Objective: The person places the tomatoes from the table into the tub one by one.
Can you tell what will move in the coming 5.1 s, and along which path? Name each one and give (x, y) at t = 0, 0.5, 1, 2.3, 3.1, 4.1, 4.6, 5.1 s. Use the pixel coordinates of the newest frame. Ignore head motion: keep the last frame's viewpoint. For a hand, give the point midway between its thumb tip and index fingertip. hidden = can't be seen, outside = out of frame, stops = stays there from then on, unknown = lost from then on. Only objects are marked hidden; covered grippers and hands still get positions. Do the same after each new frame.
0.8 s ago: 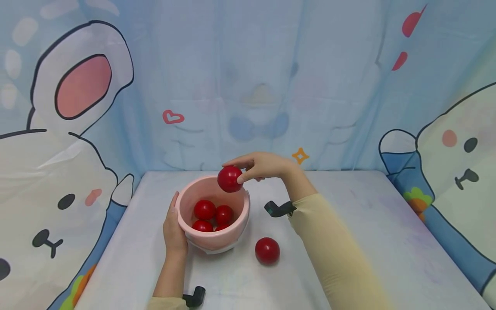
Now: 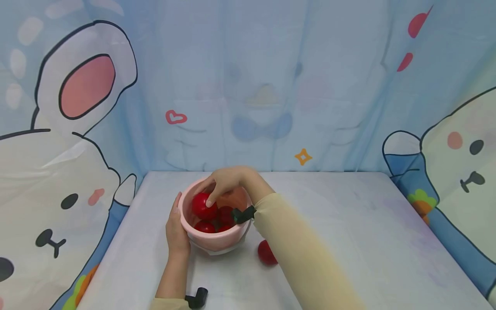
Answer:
red tomato: (205, 205) (203, 213) (211, 227) stops
red tomato: (267, 252) (267, 252) (267, 252) (267, 252) (267, 252) (270, 251) (271, 248) (280, 202)
right hand: (215, 200) (214, 209) (215, 208) (272, 190) (289, 241) (285, 245) (287, 241) (296, 198)

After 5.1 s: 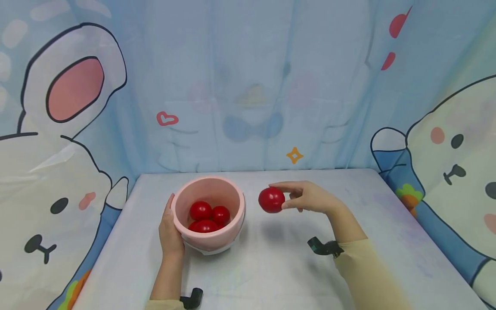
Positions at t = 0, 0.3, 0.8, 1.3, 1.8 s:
red tomato: (271, 200) (270, 183) (255, 181) (236, 182) (215, 183)
right hand: (288, 196) (287, 179) (273, 177) (253, 177) (231, 178)

